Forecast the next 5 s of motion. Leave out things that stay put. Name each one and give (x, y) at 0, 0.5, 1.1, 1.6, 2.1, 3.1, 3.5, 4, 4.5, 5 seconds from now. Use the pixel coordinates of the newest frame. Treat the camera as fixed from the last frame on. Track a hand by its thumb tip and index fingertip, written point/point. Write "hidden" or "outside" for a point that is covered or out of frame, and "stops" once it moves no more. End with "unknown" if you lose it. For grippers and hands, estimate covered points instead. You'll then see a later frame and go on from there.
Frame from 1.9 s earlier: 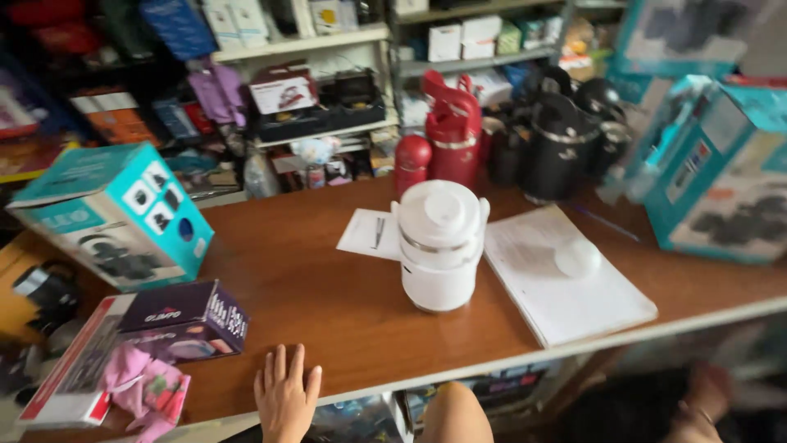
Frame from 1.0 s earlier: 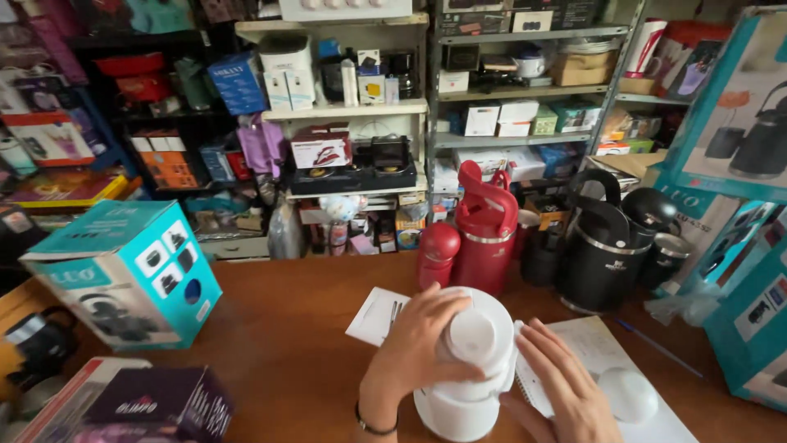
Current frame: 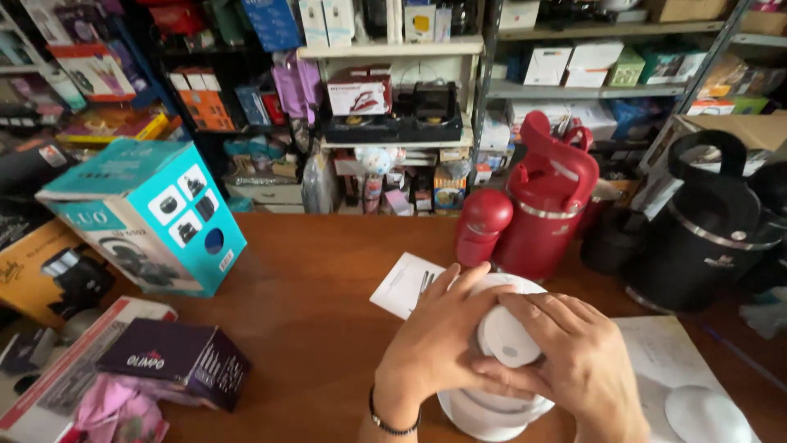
left hand: (510, 384)/(515, 290) (527, 405)/(526, 304) (518, 405)/(519, 300) (518, 407)/(508, 275) (517, 410)/(504, 278) (514, 354)/(514, 302) (529, 350)/(520, 334) (512, 337)/(513, 332) (517, 338)/(513, 334) (515, 330)/(512, 329)
right hand: (474, 368)/(509, 299) (509, 345)/(516, 307) (522, 366)/(500, 344) (510, 364)/(511, 263) (526, 327)/(508, 270) (517, 284)/(524, 296) (511, 294)/(542, 312) (525, 292)/(540, 313) (530, 287)/(516, 286) (515, 302)/(510, 283)

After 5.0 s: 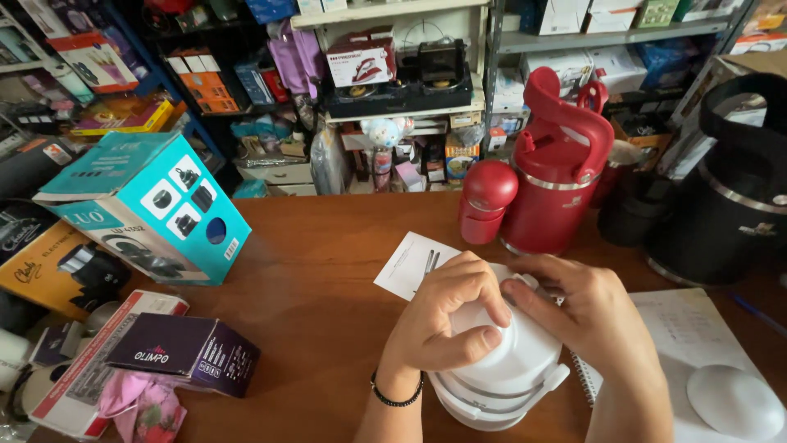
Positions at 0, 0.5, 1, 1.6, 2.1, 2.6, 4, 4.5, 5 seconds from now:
white insulated jug body: (489, 401) (490, 402) (490, 409) (483, 408) (483, 408) (483, 408) (519, 416) (532, 440) (532, 438)
white jug lid with carry handle: (497, 327) (498, 329) (498, 334) (493, 337) (493, 337) (493, 337) (534, 361) (549, 377) (551, 366)
left hand: (499, 330)/(500, 325) (499, 331)/(500, 326) (504, 337)/(503, 329) (462, 329)/(479, 298) (363, 299)/(407, 300) (336, 339)/(389, 338) (501, 413)/(469, 318) (493, 430)/(471, 338) (487, 424)/(471, 338)
right hand: (510, 290)/(507, 269) (518, 277)/(510, 260) (527, 266)/(505, 253) (538, 271)/(528, 241) (595, 436)/(625, 352) (529, 420)/(532, 408) (642, 308)/(568, 304) (633, 293)/(574, 310) (625, 271)/(573, 310)

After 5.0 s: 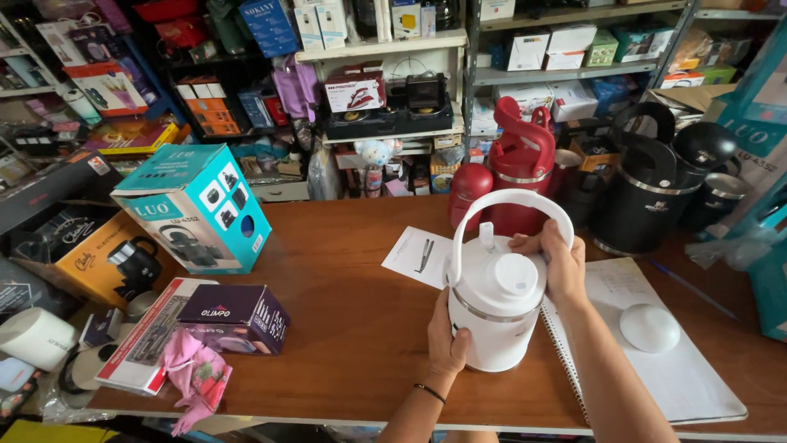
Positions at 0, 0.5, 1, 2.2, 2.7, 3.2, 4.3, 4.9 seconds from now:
white jug lid with carry handle: (502, 274) (500, 267) (500, 267) (519, 270) (522, 271) (526, 272) (533, 275) (525, 277)
left hand: (464, 330)/(451, 285) (461, 327)/(451, 283) (451, 285)/(452, 241) (499, 283)/(492, 252) (488, 285)/(495, 260) (522, 309)/(511, 289) (586, 295)/(550, 262) (592, 297)/(560, 284)
right hand: (549, 220)/(519, 251) (516, 206)/(518, 230) (496, 338)/(555, 279) (477, 359)/(534, 297) (478, 365)/(537, 299) (479, 369)/(541, 298) (485, 366)/(535, 301) (485, 368)/(529, 298)

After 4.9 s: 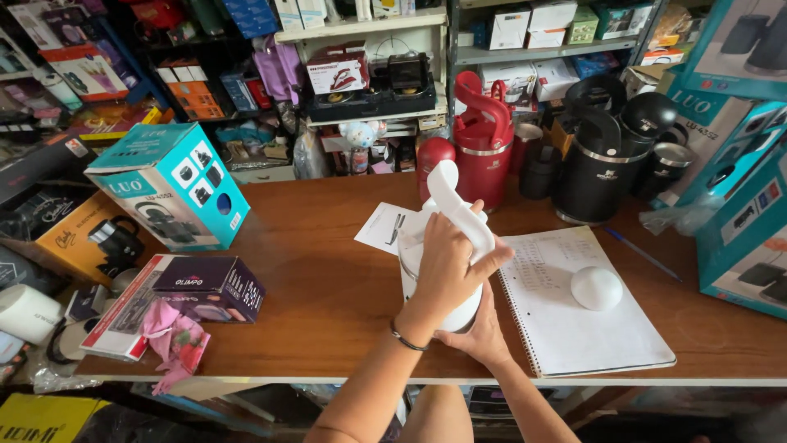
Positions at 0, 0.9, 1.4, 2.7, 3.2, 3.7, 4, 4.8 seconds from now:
left hand: (512, 256)/(494, 248) (458, 239)/(454, 175) (473, 246)/(450, 194) (446, 202)/(429, 190) (446, 197)/(423, 193) (386, 198)/(405, 228) (399, 207)/(400, 219) (456, 253)/(451, 248)
right hand: (435, 333)/(481, 267) (433, 334)/(484, 265) (432, 341)/(498, 269) (445, 320)/(474, 308) (437, 338)/(492, 285) (443, 340)/(496, 269) (443, 340)/(495, 273) (443, 339)/(499, 275)

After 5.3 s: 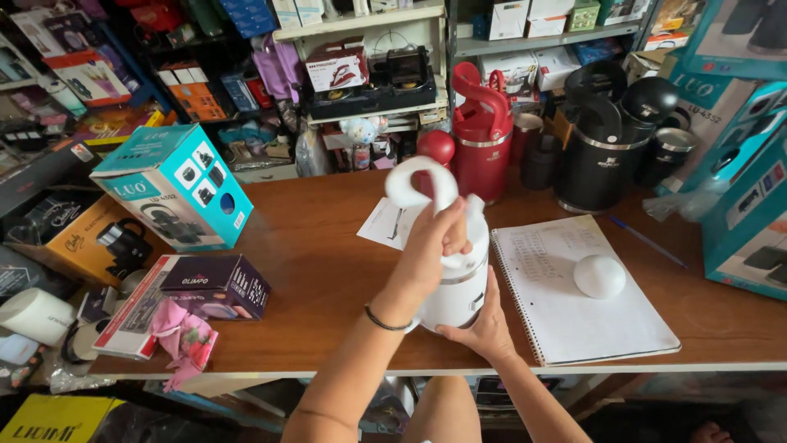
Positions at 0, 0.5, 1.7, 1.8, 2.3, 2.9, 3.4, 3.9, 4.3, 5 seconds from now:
white insulated jug body: (451, 295) (446, 287) (440, 282) (441, 283) (444, 289) (445, 289) (445, 292) (443, 296) (444, 295) (431, 284)
white jug lid with carry handle: (448, 235) (365, 199) (330, 269) stops
white item wrapped in clear plastic: hidden (429, 239) (429, 239) (429, 239) (449, 236) (456, 230) (453, 226) (450, 227) (445, 224) (405, 206)
left hand: (458, 201)/(468, 210) (355, 151)/(380, 146) (374, 246)/(329, 229) (393, 247)/(354, 216) (448, 253)/(432, 232) (444, 245)/(437, 230) (448, 242)/(435, 222) (441, 239)/(429, 219) (437, 228)/(424, 213) (392, 211)/(380, 213)
right hand: (436, 333)/(495, 265) (438, 331)/(493, 265) (438, 328)/(486, 264) (438, 328)/(486, 264) (439, 329)/(488, 268) (440, 330)/(487, 267) (439, 332)/(485, 268) (437, 335)/(483, 272) (437, 335)/(483, 270) (429, 330)/(474, 266)

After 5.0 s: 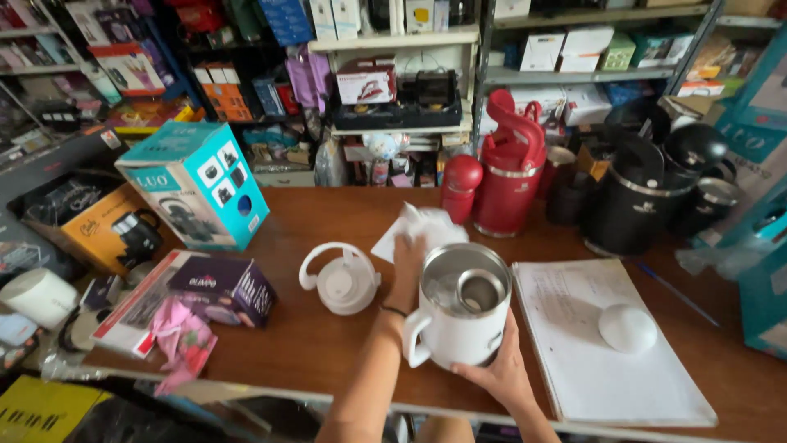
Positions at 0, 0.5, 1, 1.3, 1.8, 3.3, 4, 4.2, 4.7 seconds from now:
white item wrapped in clear plastic: (433, 230) (438, 254) (431, 259) (429, 261) (430, 263) hidden hidden hidden hidden
small white steel cup: (480, 292) (480, 292) (480, 292) (486, 299) (484, 301) (480, 256) (501, 237) (535, 240) (531, 242)
left hand: (422, 234)/(409, 235) (429, 262)/(427, 245) (436, 257)/(432, 247) (439, 257)/(433, 251) (440, 257)/(435, 257) (461, 274)/(446, 237) (454, 265)/(461, 250) (448, 268)/(459, 261) (444, 273)/(452, 268)
right hand: (454, 369)/(507, 304) (496, 343)/(505, 298) (507, 284)/(511, 264) (486, 297)/(498, 277) (486, 291)/(493, 281) (511, 251)/(513, 238) (479, 242)/(499, 234) (525, 240)/(539, 236) (501, 249)/(535, 241)

